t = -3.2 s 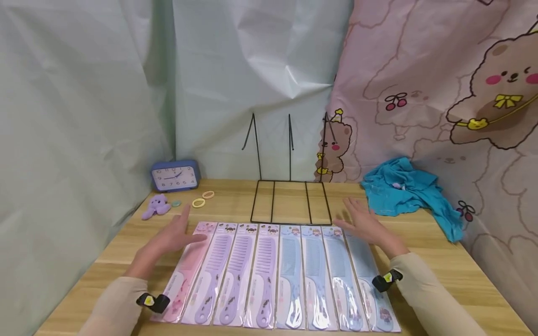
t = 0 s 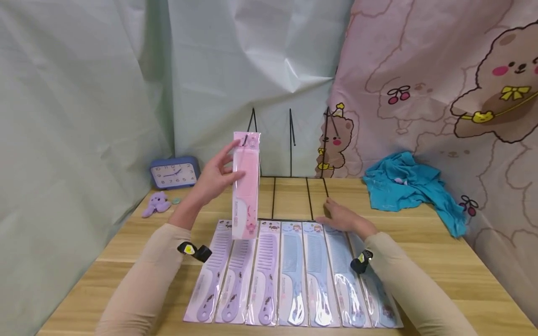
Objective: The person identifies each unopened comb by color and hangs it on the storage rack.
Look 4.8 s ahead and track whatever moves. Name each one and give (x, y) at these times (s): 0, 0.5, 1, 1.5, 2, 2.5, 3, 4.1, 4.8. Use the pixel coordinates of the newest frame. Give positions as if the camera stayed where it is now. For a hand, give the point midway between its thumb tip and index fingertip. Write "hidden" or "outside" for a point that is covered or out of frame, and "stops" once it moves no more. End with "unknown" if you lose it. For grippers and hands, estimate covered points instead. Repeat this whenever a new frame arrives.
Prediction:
pink packaged comb: (245, 186) (250, 155) (252, 146) stops
purple packaged comb: (213, 270) (213, 270) (213, 270) (213, 270) (209, 269) (207, 266) (220, 236) (287, 180) (289, 153)
left hand: (232, 157) (237, 132) (224, 153) (211, 215) (213, 237) (210, 242) (218, 212) (273, 162) (277, 144)

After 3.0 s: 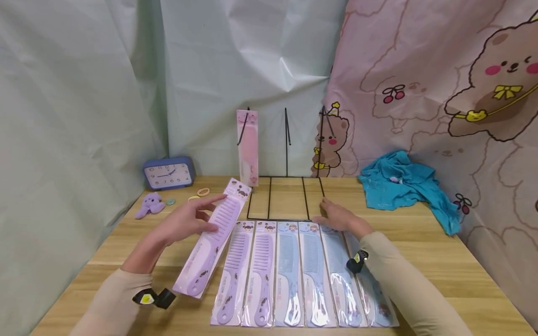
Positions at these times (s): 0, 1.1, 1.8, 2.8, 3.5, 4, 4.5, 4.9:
purple packaged comb: (215, 237) (285, 179) (288, 152) (287, 146) stops
purple packaged comb: (234, 272) (234, 272) (234, 272) (234, 272) (234, 272) (227, 269) (223, 265) (224, 259)
left hand: (213, 213) (269, 162) (273, 143) (247, 201) (236, 241) (231, 245) (223, 246) (221, 239)

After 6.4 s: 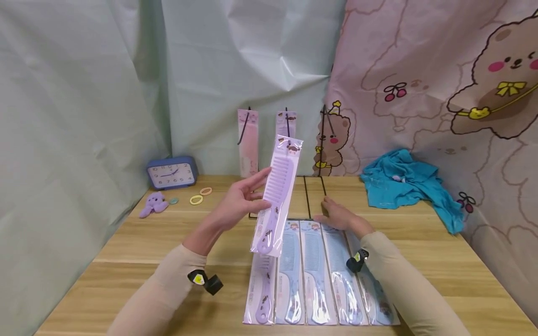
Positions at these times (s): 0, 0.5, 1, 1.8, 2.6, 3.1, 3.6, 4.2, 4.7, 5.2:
purple packaged comb: (277, 195) (284, 167) (288, 157) (286, 145) stops
purple packaged comb: (261, 272) (261, 272) (261, 272) (261, 272) (261, 272) (253, 276) (248, 278) (252, 241) (280, 207) (285, 194)
left hand: (261, 185) (267, 163) (274, 155) (270, 168) (268, 224) (257, 237) (252, 250) (252, 218) (272, 181) (279, 169)

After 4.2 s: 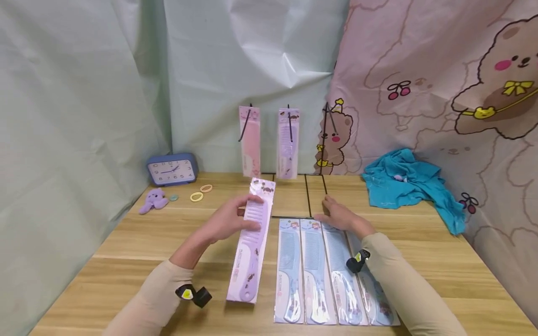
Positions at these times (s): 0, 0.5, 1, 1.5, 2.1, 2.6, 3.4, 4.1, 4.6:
purple packaged comb: (252, 240) (281, 206) (286, 193) (288, 188) (287, 164) (285, 153) (287, 145) stops
left hand: (253, 216) (274, 180) (280, 167) (280, 164) (278, 142) (278, 135) (272, 140) (251, 182) (257, 203)

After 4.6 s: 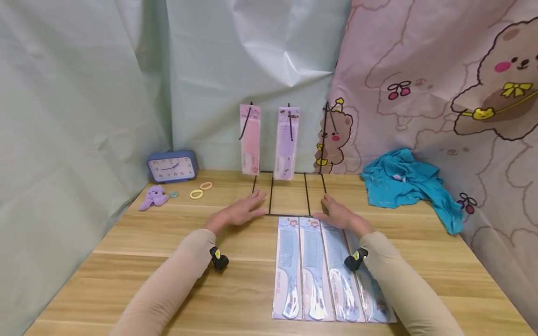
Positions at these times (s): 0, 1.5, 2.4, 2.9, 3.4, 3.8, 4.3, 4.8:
blue packaged comb: (367, 274) (367, 274) (370, 269) (394, 237) (357, 185) (339, 190) (335, 174) (327, 152)
right hand: (310, 206) (341, 209) (352, 243) (381, 208) (352, 180) (334, 184) (330, 170) (322, 151)

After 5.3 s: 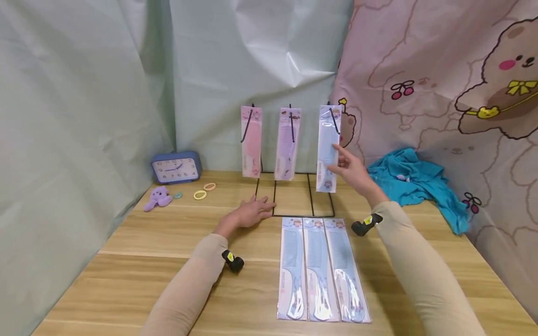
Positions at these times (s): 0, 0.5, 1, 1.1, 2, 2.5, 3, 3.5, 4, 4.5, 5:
blue packaged comb: (346, 269) (346, 269) (346, 269) (346, 269) (345, 269) (352, 265) (355, 264) (354, 263) (372, 257) (357, 208) (340, 191)
right hand: (322, 154) (326, 166) (334, 190) (335, 196) (332, 232) (340, 241) (342, 239) (340, 239) (355, 228) (355, 197) (339, 180)

